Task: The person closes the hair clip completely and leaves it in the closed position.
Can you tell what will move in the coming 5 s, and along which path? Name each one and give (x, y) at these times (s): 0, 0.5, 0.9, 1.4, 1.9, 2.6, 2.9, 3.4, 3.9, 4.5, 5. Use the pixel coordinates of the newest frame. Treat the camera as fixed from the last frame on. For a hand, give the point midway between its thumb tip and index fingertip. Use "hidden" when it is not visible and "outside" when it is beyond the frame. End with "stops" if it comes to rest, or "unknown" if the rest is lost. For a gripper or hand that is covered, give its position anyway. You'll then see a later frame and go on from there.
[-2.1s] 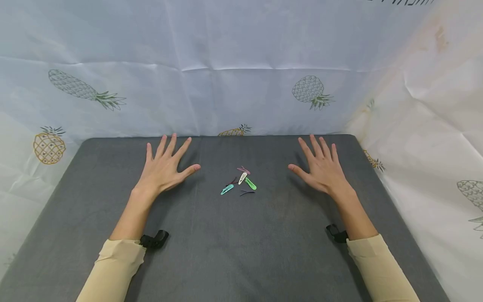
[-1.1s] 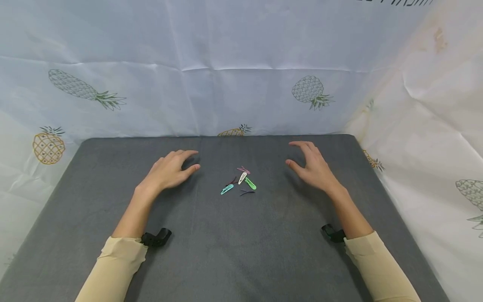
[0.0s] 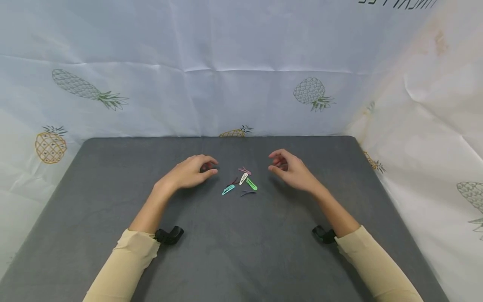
left hand: (216, 168) (221, 169) (225, 169) (227, 170) (229, 170) (236, 170) (238, 169) stops
right hand: (270, 163) (262, 166) (259, 167) (254, 170) (250, 171) stops

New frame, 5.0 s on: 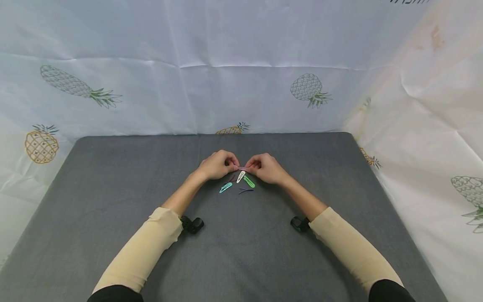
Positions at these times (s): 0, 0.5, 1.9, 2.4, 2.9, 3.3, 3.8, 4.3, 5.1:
pink snap hair clip: (242, 168) (242, 163) (241, 158) (239, 157) (235, 157) (233, 158) (232, 161) stops
left hand: (237, 168) (237, 163) (234, 157) (232, 157) (228, 158) (225, 158) (224, 162) stops
right hand: (247, 170) (246, 164) (245, 158) (243, 158) (241, 158) (238, 159) (236, 163) stops

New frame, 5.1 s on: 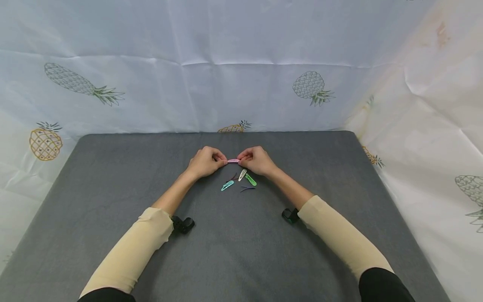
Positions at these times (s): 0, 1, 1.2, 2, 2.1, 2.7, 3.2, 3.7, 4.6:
left hand: (225, 162) (226, 163) (226, 162) (233, 162) (234, 162) (241, 170) (244, 174) (246, 176) (247, 177)
right hand: (238, 162) (238, 161) (239, 161) (244, 161) (245, 162) (248, 170) (252, 177) (254, 182) (253, 183)

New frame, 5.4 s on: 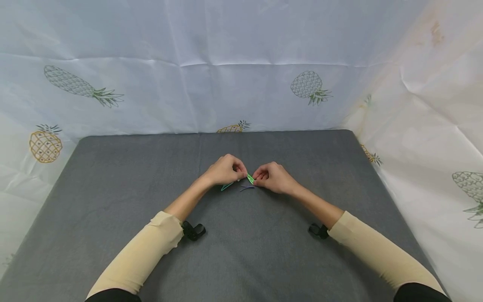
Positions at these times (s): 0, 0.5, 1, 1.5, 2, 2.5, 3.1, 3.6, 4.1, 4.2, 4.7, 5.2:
green snap hair clip: (251, 179) (251, 178) (250, 174) (250, 167) (249, 163) (248, 161) (247, 160) (247, 158) stops
left hand: (246, 177) (246, 176) (246, 174) (244, 169) (242, 164) (241, 163) (241, 161) stops
right hand: (253, 183) (254, 181) (255, 177) (254, 169) (252, 163) (251, 163) (251, 161) (253, 158) stops

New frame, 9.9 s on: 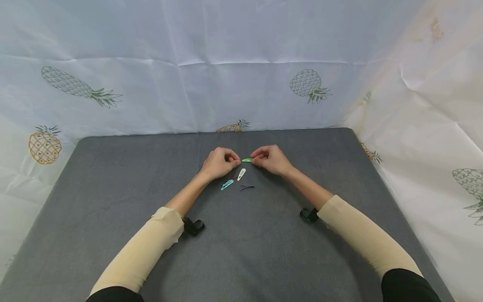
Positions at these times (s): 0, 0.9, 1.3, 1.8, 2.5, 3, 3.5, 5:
left hand: (239, 162) (236, 168) (235, 173) (236, 176) (237, 178) stops
right hand: (251, 160) (246, 165) (245, 167) (244, 170) (243, 171) stops

